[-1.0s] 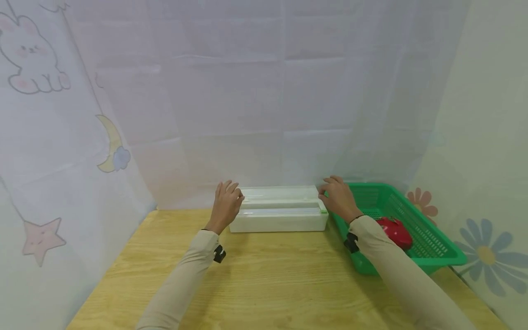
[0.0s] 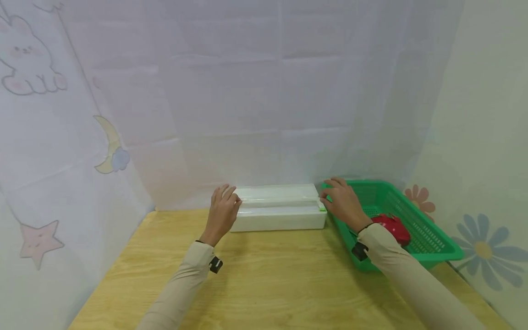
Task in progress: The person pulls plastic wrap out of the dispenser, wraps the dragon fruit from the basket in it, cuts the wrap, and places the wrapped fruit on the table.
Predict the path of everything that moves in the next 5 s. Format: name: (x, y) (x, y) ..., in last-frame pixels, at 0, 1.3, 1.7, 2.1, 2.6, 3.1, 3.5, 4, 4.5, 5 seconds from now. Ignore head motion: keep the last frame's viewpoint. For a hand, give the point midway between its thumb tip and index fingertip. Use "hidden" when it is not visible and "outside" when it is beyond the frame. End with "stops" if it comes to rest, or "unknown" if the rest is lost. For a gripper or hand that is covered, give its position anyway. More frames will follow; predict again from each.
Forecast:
left hand: (244, 203) (243, 217) (241, 217) (241, 215) (241, 211) (241, 204) stops
right hand: (328, 200) (333, 214) (333, 215) (334, 212) (335, 210) (337, 205) (339, 203) (342, 202) (343, 200) (346, 198)

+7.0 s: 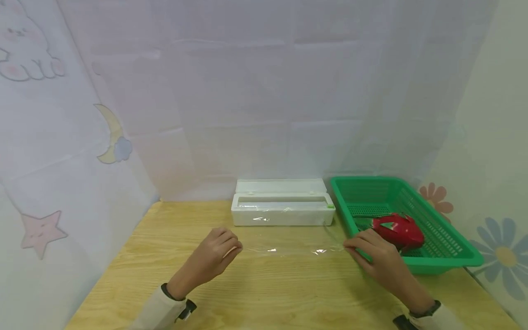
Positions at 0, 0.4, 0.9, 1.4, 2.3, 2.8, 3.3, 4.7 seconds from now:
clear plastic wrap sheet: (289, 231) (288, 244) (288, 248) (288, 248) (287, 252) stops
left hand: (246, 251) (246, 280) (249, 288) (247, 291) (242, 296) (260, 285) (282, 267) (329, 234)
right hand: (351, 252) (349, 278) (348, 291) (348, 297) (349, 295) (346, 281) (345, 272) (379, 241)

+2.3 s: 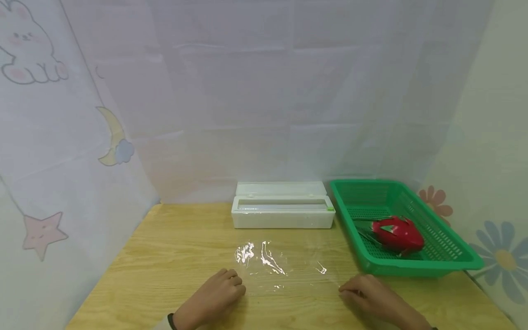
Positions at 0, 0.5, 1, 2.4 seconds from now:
left hand: (241, 299) (260, 287) (282, 269) (329, 237)
right hand: (348, 298) (346, 284) (344, 275) (378, 244)

